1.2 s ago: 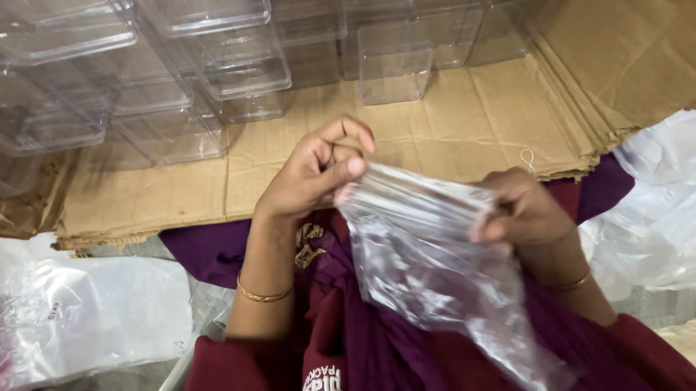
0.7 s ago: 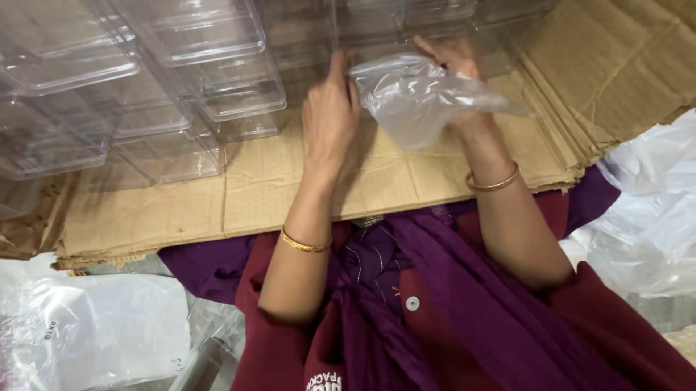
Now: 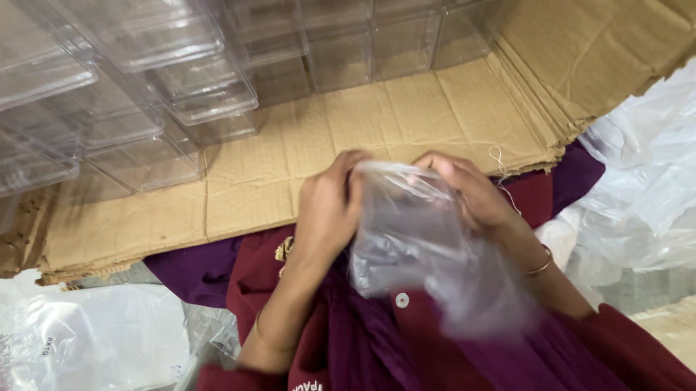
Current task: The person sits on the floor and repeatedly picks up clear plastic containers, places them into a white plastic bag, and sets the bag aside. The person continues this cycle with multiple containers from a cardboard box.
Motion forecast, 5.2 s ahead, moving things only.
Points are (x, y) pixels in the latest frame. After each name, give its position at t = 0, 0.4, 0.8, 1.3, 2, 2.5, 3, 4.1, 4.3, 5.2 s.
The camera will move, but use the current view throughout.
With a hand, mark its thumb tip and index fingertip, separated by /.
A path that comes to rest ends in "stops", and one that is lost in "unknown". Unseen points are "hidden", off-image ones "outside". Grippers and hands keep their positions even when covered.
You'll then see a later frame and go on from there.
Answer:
white bundle of plastic bags: (557, 239) (557, 239) (557, 239) (557, 239) (546, 286) (535, 207) (544, 205) (512, 218) stops
clear plastic bag: hidden hidden hidden hidden hidden hidden hidden (293, 204) (305, 173) (260, 127)
clear plastic container: hidden hidden hidden hidden hidden hidden hidden (156, 9) (156, 9) (185, 15)
left hand: (358, 168)/(365, 153) (392, 143)/(395, 133) (318, 148)/(321, 127) (217, 173)/(210, 155) (339, 154)/(342, 137) (500, 228)/(481, 161) (469, 222)/(469, 161) (231, 125)/(236, 102) (221, 77)/(259, 62) (155, 35)/(114, 34)

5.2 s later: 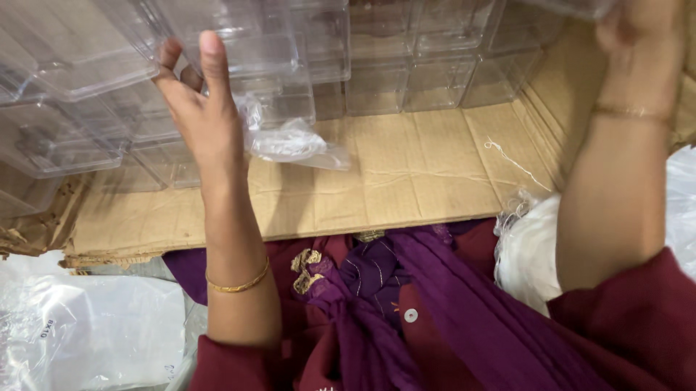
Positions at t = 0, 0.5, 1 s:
clear plastic bag: (291, 141) (325, 176) (326, 208)
clear plastic container: hidden (400, 114) (399, 130)
clear plastic container: (246, 35) (325, 55) (313, 92)
left hand: (214, 48)/(171, 41) (310, 100)/(269, 80) (310, 161)/(303, 144)

